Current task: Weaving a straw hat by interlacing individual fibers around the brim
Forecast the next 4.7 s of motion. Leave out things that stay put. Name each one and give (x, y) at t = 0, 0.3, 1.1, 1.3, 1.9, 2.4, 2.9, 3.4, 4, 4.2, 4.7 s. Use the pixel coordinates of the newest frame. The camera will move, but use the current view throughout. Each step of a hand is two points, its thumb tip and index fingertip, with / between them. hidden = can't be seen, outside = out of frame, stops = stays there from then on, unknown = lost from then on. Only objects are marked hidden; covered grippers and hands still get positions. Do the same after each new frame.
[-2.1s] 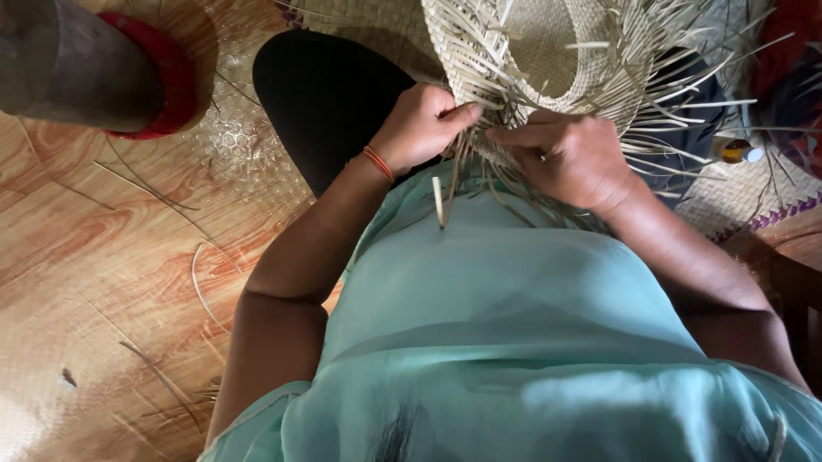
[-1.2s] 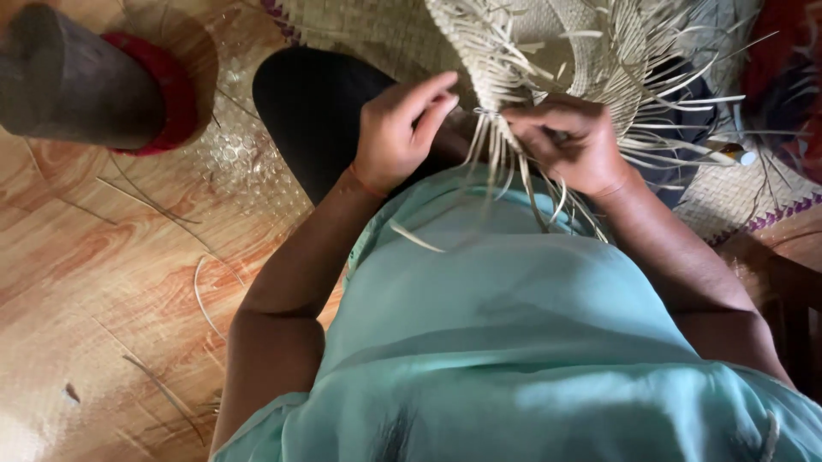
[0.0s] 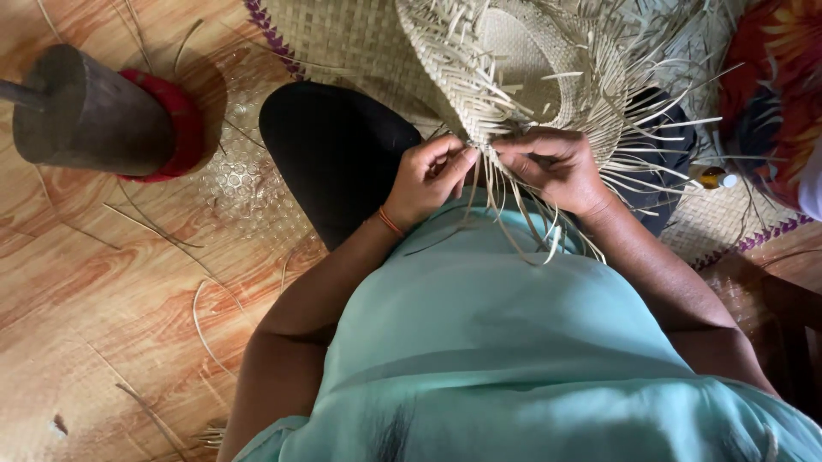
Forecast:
woven straw hat: (524, 71) (521, 69) (521, 71) (518, 71) (517, 74) (514, 78) (514, 84) (515, 93) (513, 90) (515, 92) (510, 83)
left hand: (472, 155)/(469, 174) (471, 155)/(470, 173) (476, 160)/(476, 171) (475, 160)/(474, 174) (470, 152)/(454, 188) (474, 167)/(461, 182) (466, 157)/(447, 188) (460, 146)/(444, 179) (455, 143)/(451, 168) (454, 141)/(453, 166) (463, 146)/(440, 173)
right hand: (503, 160)/(496, 148) (510, 163)/(505, 149) (515, 161)/(510, 148) (512, 165)/(507, 152) (501, 176)/(490, 172) (504, 173)/(492, 167) (516, 175)/(484, 161) (541, 174)/(503, 154) (527, 172)/(500, 160) (525, 169)/(499, 155) (516, 159)/(486, 158)

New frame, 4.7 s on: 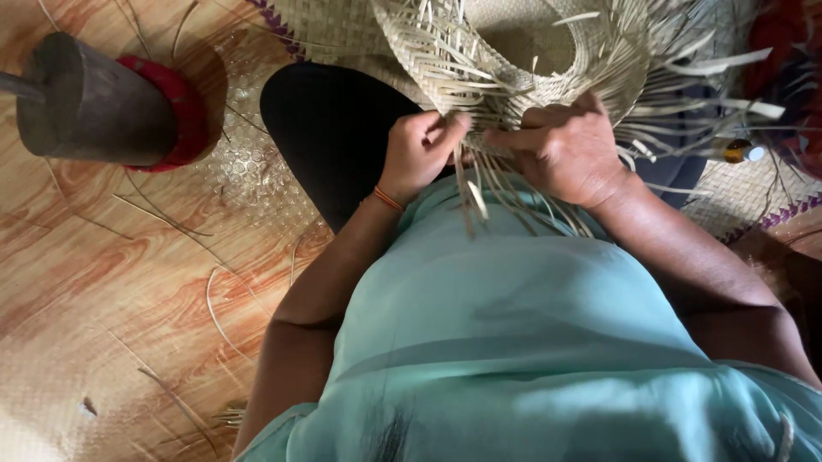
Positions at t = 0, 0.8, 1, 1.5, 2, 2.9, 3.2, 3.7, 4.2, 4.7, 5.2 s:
woven straw hat: (516, 51) (523, 51) (524, 56) (530, 61) (527, 45) (530, 42) (524, 38) (515, 39) (515, 45) (504, 48) (494, 58)
left hand: (466, 123)/(443, 152) (468, 108)/(458, 141) (469, 119)/(456, 147) (481, 123)/(454, 159) (441, 140)/(457, 133) (448, 133)/(450, 127) (455, 131)/(454, 122) (459, 126)/(457, 107) (460, 134)/(437, 139) (458, 143)/(448, 171) (433, 118)/(427, 147)
right hand: (524, 135)/(491, 135) (508, 148)/(491, 147) (504, 149)/(490, 149) (499, 148)/(491, 146) (483, 144)/(487, 138) (490, 138)/(496, 132) (491, 136)/(492, 130) (488, 147)/(489, 143) (498, 144)/(501, 141) (496, 144)/(477, 143) (547, 138)/(506, 131)

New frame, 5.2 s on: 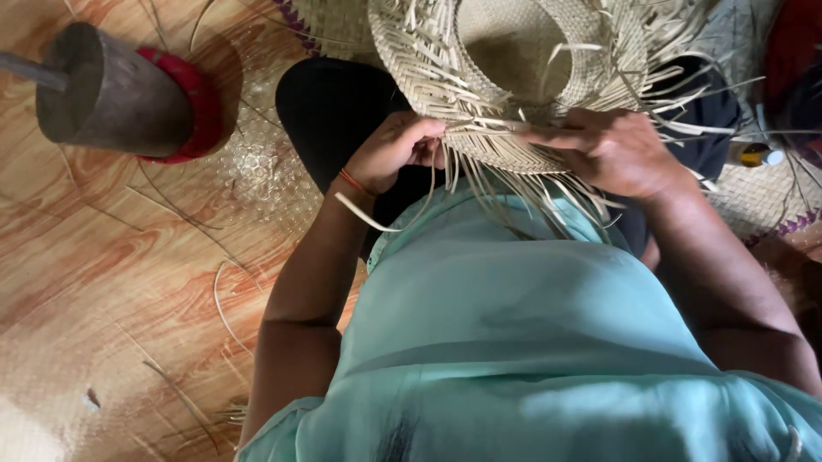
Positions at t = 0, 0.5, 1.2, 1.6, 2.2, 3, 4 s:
woven straw hat: (511, 62) (512, 60) (512, 66) (519, 65) (519, 70) (528, 58) (550, 56)
left hand: (448, 120)/(441, 150) (444, 129)/(447, 147) (442, 124)/(434, 156) (464, 136)/(433, 168) (466, 126)/(449, 149) (475, 128)/(455, 165) (488, 132)/(492, 123)
right hand: (563, 143)/(521, 135) (583, 116)/(589, 124) (506, 145)/(484, 151) (504, 153)/(484, 156) (491, 155)/(483, 146) (491, 158)/(479, 154) (518, 127)/(518, 120)

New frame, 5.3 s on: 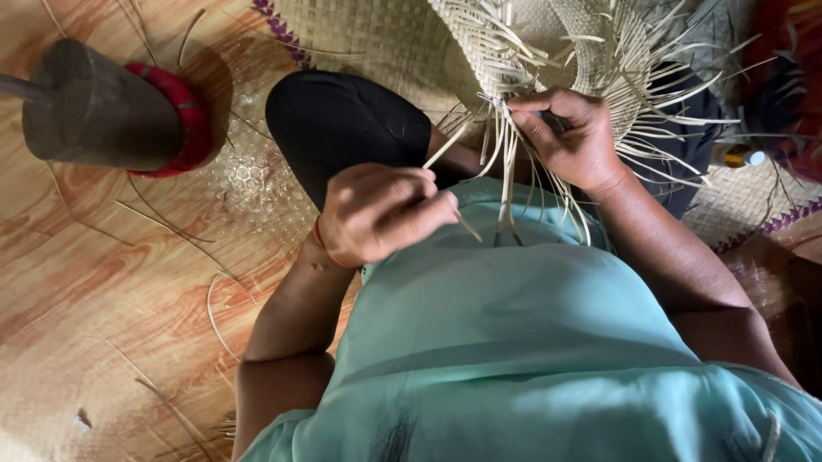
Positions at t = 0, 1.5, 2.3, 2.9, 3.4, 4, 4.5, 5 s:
woven straw hat: (550, 54) (528, 48) (517, 59) (525, 64) (529, 66) (525, 60) (525, 65) (530, 66)
left hand: (440, 206)/(460, 202) (460, 138)/(470, 130) (464, 110)/(472, 110) (463, 138)/(459, 140) (463, 141)/(463, 130) (472, 161)/(468, 137) (473, 171)/(466, 155) (442, 163)/(445, 144)
right hand: (516, 113)/(513, 105) (508, 136)/(504, 127) (501, 149)/(495, 143) (507, 146)/(497, 135) (507, 142)/(500, 131) (500, 145)/(492, 138) (504, 146)/(494, 139) (509, 141)/(501, 132)

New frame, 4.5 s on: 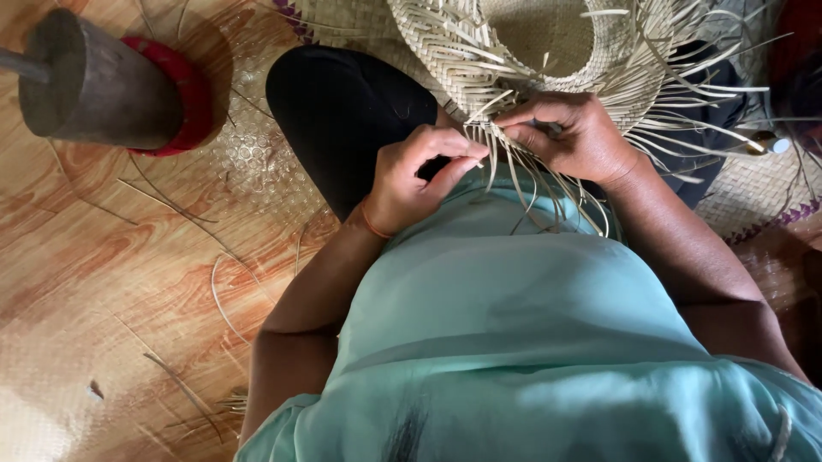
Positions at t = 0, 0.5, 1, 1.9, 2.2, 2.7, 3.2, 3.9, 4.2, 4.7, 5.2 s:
woven straw hat: (537, 45) (542, 46) (531, 29) (537, 43) (519, 44) (522, 50) (527, 55) (524, 60) (515, 67) (510, 73) (516, 66)
left hand: (479, 159)/(472, 143) (447, 151)/(450, 130) (469, 171)/(472, 147) (459, 76)/(476, 120) (499, 126)/(479, 150) (490, 149)/(478, 165) (464, 130)/(451, 152) (452, 163)/(451, 155) (443, 181)/(433, 178) (448, 164)/(448, 158) (459, 154)/(462, 159)
right hand: (512, 133)/(502, 125) (518, 127)/(510, 118) (514, 135)/(508, 126) (519, 137)/(513, 129) (512, 146)/(507, 142) (532, 146)/(499, 142) (540, 143)/(504, 140) (537, 140)/(507, 132) (546, 149)/(512, 134) (543, 149)/(510, 136) (542, 136)/(517, 124)

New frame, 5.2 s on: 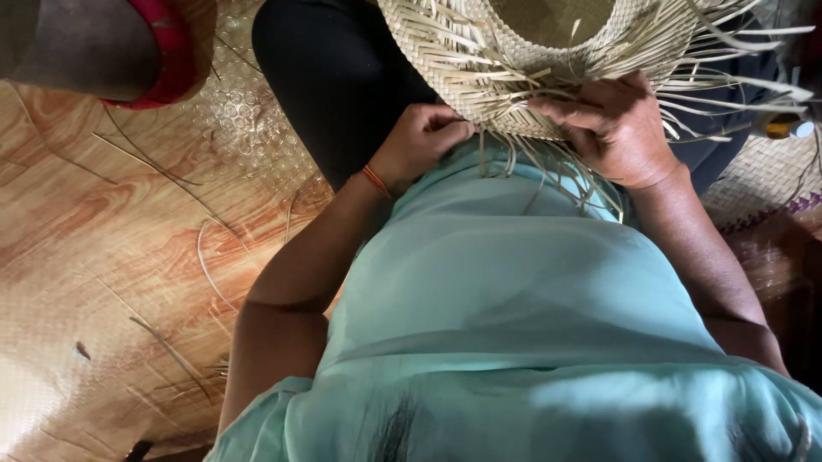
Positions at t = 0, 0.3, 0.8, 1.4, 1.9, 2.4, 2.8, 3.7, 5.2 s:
woven straw hat: (539, 36) (553, 35) (569, 33) (571, 34) (570, 33) (557, 33) (554, 30) (553, 33) (550, 8)
left hand: (469, 131)/(472, 136) (472, 118)/(468, 120) (474, 107)/(466, 113) (477, 107)/(472, 118) (479, 109)/(465, 124) (474, 106)/(464, 119) (465, 95)/(463, 112) (464, 101)/(468, 114) (469, 85)/(451, 118)
right hand: (560, 116)/(535, 102) (554, 111)/(529, 93) (547, 119)/(525, 106) (551, 121)/(528, 112) (549, 123)/(528, 110) (592, 112)/(570, 93) (649, 99)/(622, 85) (627, 98)/(614, 88) (567, 117)/(544, 116)

